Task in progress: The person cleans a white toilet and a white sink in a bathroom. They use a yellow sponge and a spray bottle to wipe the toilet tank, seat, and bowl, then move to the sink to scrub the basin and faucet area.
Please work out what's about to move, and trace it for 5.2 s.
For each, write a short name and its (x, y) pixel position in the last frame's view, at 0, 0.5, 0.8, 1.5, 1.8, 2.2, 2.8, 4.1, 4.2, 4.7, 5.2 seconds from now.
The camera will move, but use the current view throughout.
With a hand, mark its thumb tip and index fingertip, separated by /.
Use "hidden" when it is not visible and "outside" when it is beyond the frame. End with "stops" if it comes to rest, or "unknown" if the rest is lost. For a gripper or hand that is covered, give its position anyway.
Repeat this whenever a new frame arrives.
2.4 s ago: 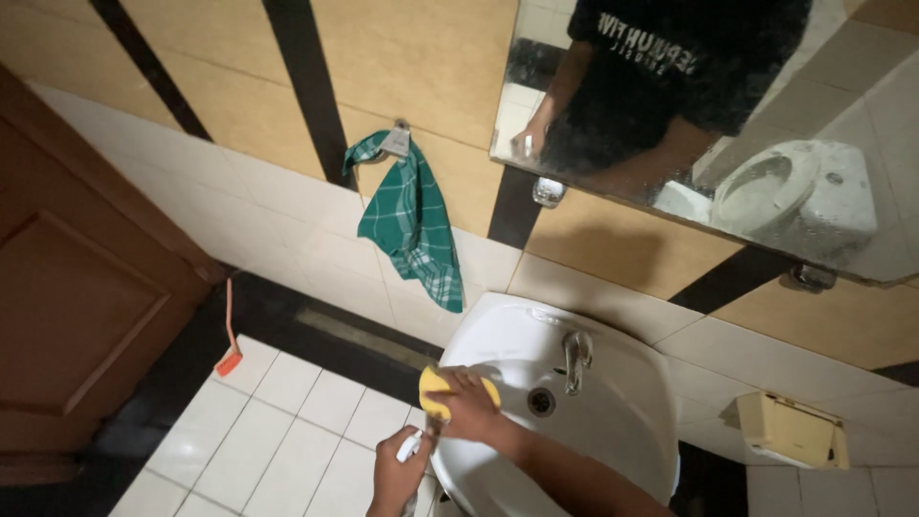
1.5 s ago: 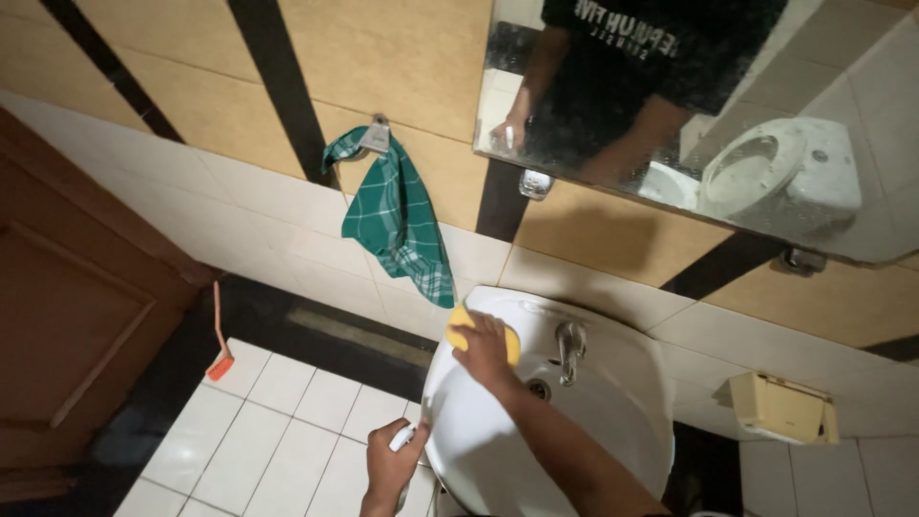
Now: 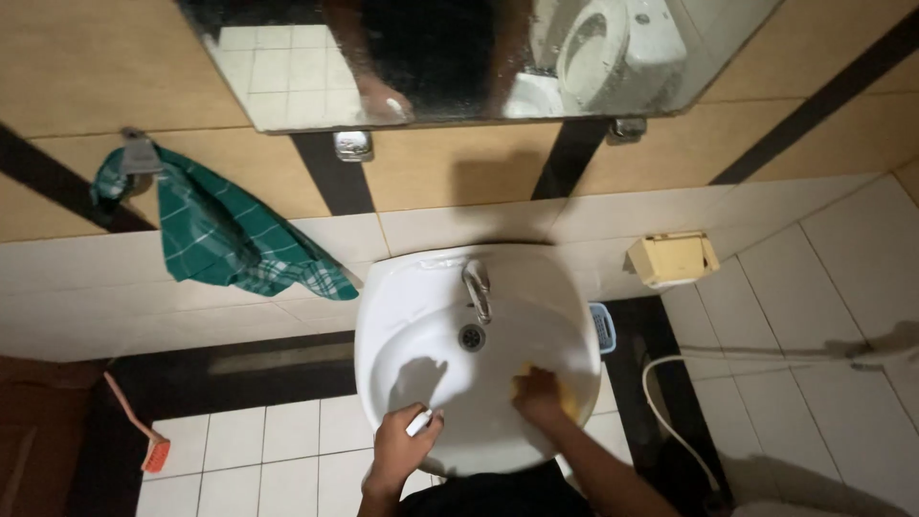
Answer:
yellow sponge: (543, 393) (524, 424) (516, 415) (512, 298) (506, 282) (482, 289) (487, 325) (450, 356) (469, 365) (487, 327) (497, 369)
spray bottle with white nozzle: (416, 427) (408, 435) (417, 405) (414, 405) (395, 412) (371, 414) (377, 413) (374, 417) (371, 412) (378, 412) (387, 405)
left hand: (439, 419)/(434, 422) (432, 420)/(429, 422) (434, 388)/(428, 396) (437, 387)/(433, 402) (418, 393)/(416, 409) (393, 389)/(391, 405) (397, 390)/(396, 407) (394, 391)/(394, 409) (392, 392)/(393, 409) (399, 387)/(393, 414) (410, 388)/(408, 400)
right hand: (517, 401)/(517, 390) (518, 449)/(505, 419) (516, 442)/(500, 412) (500, 316)/(502, 287) (500, 306)/(496, 276) (476, 292)/(480, 258) (475, 325)/(477, 293) (446, 382)/(435, 353) (461, 375)/(455, 344) (483, 302)/(492, 292) (502, 341)/(489, 344)

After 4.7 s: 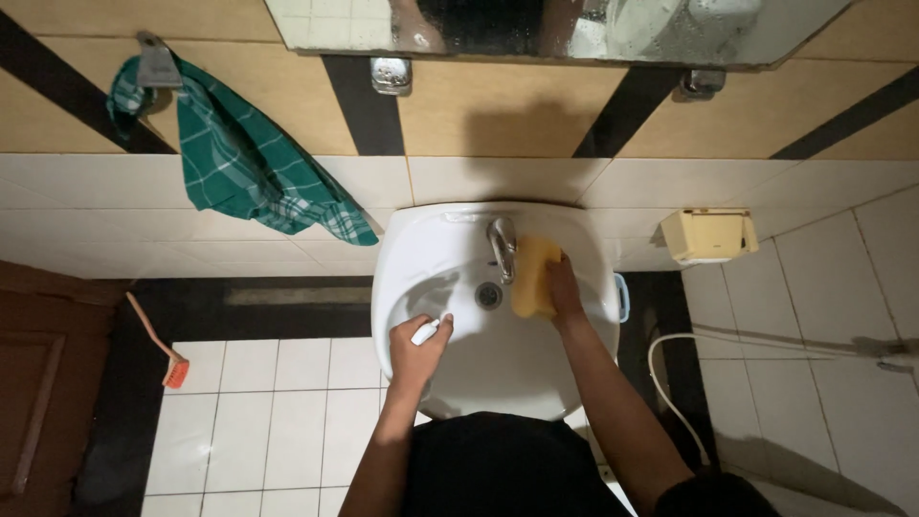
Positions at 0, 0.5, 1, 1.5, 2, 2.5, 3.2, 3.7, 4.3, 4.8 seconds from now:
yellow sponge: (534, 277) (529, 322) (526, 301) (519, 306) (525, 340) (482, 326) (418, 296) (462, 310) (423, 326) (490, 303)
spray bottle with white nozzle: (425, 335) (431, 331) (468, 326) (475, 333) (484, 324) (397, 268) (365, 309) (371, 326) stops
left hand: (449, 316)/(440, 339) (456, 319)/(452, 331) (492, 320)/(490, 315) (495, 327)/(490, 317) (492, 329)/(489, 306) (410, 270)/(401, 245) (383, 305)/(377, 309) (390, 321)/(383, 328) (393, 327)/(390, 326) (394, 331)/(388, 332)
right hand: (538, 251)/(545, 244) (541, 296)/(524, 297) (532, 296)/(514, 277) (526, 301)/(518, 288) (533, 339)/(524, 329) (480, 322)/(494, 295) (409, 294)/(428, 266) (452, 322)/(470, 284) (433, 354)/(430, 312) (484, 328)/(493, 291)

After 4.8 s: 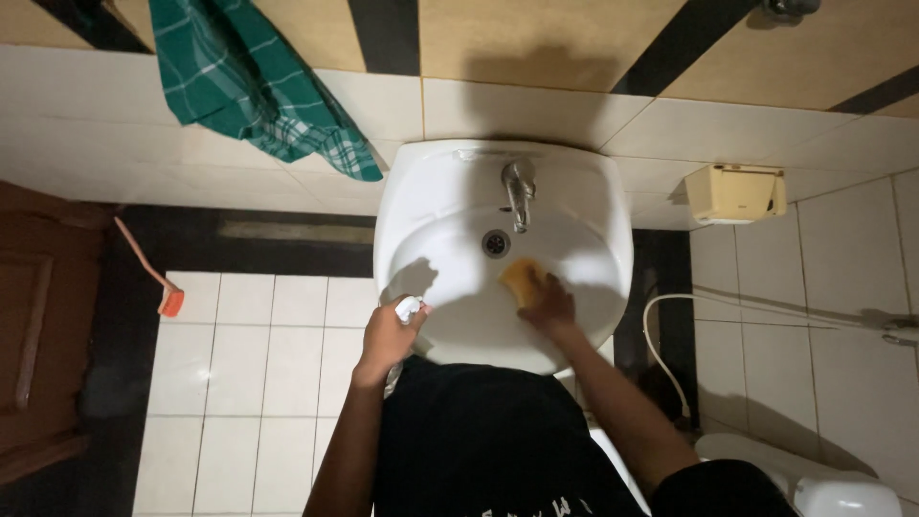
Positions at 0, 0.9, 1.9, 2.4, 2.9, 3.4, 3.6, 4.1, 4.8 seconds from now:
yellow sponge: (524, 283) (496, 333) (523, 295) (523, 288) (494, 344) (503, 354) (548, 342) (519, 356) (520, 340)
spray bottle with white nozzle: (406, 312) (426, 321) (426, 316) (416, 323) (432, 319) (459, 339) (457, 334) (483, 326) (495, 319)
left hand: (427, 314)/(420, 314) (442, 320)/(435, 323) (446, 315)/(438, 317) (443, 324)/(431, 319) (456, 321)/(448, 300) (482, 338)/(472, 337) (482, 336)/(473, 340) (506, 333)/(497, 337) (516, 324)/(511, 308)
right hand: (517, 310)/(529, 270) (507, 356)/(490, 316) (521, 323)/(523, 282) (526, 316)/(533, 278) (496, 361)/(491, 326) (499, 364)/(496, 343) (537, 356)/(543, 324) (533, 383)/(518, 335) (519, 361)/(513, 320)

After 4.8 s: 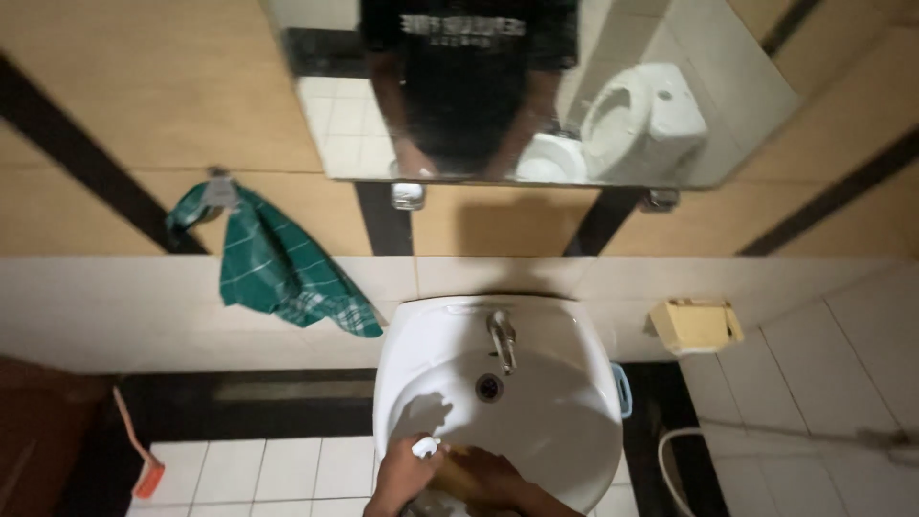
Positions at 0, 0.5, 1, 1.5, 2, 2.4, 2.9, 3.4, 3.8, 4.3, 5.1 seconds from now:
yellow sponge: (462, 474) (495, 399) (420, 423) (423, 476) (416, 439) (460, 433) (527, 425) (492, 472) (521, 414) (517, 425) (531, 393)
spray bottle with white nozzle: (424, 451) (403, 449) (372, 447) (366, 461) (381, 439) (390, 432) (425, 423) (430, 426) (424, 417) stops
left hand: (443, 452)/(439, 436) (423, 446)/(414, 426) (392, 446)/(383, 441) (381, 456)/(379, 459) (398, 435)/(390, 435) (407, 431)/(403, 435) (442, 423)/(431, 418) (445, 429)/(435, 430) (438, 419)/(429, 423) stops
right hand: (464, 497)/(453, 452) (502, 421)/(495, 384) (426, 453)/(422, 404) (425, 480)/(415, 460) (412, 450)/(403, 420) (455, 455)/(454, 427) (511, 439)/(511, 414) (475, 496)/(476, 467) (499, 431)/(500, 411) (500, 441)/(498, 422) (509, 394)/(510, 381)

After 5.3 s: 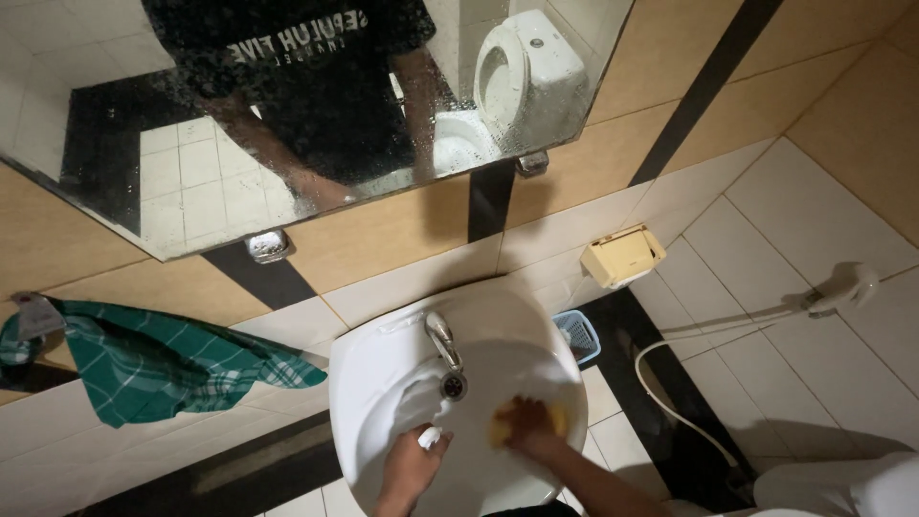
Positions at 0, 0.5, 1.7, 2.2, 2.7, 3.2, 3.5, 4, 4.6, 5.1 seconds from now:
yellow sponge: (523, 424) (551, 375) (545, 446) outside outside (470, 514) outside (423, 506) (395, 485) (260, 472)
spray bottle with white nozzle: (429, 439) (431, 433) (439, 451) (400, 516) outside outside outside outside outside outside
left hand: (447, 439)/(441, 439) (445, 437)/(440, 435) (456, 454)/(446, 446) (418, 512)/(414, 500) outside outside outside outside outside outside
right hand: (506, 435)/(501, 413) (532, 382)/(529, 363) (525, 464)/(524, 437) outside/(476, 509) outside outside/(457, 498) outside/(374, 506) outside/(409, 495) (392, 502)/(379, 465) (277, 481)/(245, 463)

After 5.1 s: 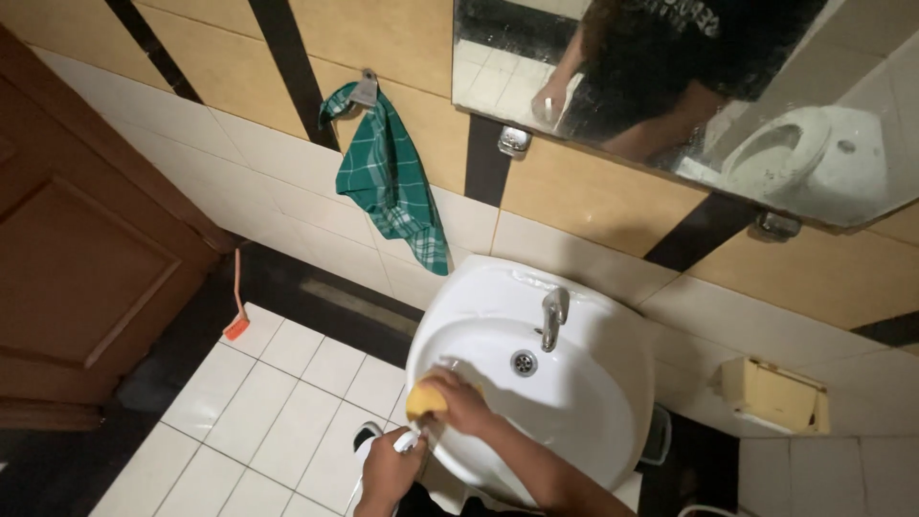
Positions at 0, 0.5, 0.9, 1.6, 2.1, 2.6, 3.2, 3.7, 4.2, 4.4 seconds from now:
yellow sponge: (428, 399) (471, 469) (441, 443) (465, 332) (447, 353) (445, 352) (521, 405) (587, 389) (614, 393) (585, 395)
spray bottle with white nozzle: (405, 444) (398, 450) (395, 430) (372, 430) (385, 428) (386, 431) (437, 435) (509, 404) (515, 388) (510, 398)
left hand: (422, 444)/(422, 447) (416, 447)/(412, 461) (415, 429)/(412, 436) (394, 417)/(391, 424) (406, 412)/(406, 425) (407, 416)/(407, 430) (460, 437)/(455, 432) (534, 405)/(521, 405) (536, 393)/(523, 401) (530, 402)/(520, 410)
right hand: (435, 415)/(421, 386) (471, 481)/(465, 452) (444, 451)/(436, 414) (453, 346)/(447, 323) (445, 367)/(429, 345) (445, 365)/(429, 342) (518, 417)/(517, 385) (580, 394)/(606, 369) (608, 382)/(631, 368) (574, 383)/(595, 366)

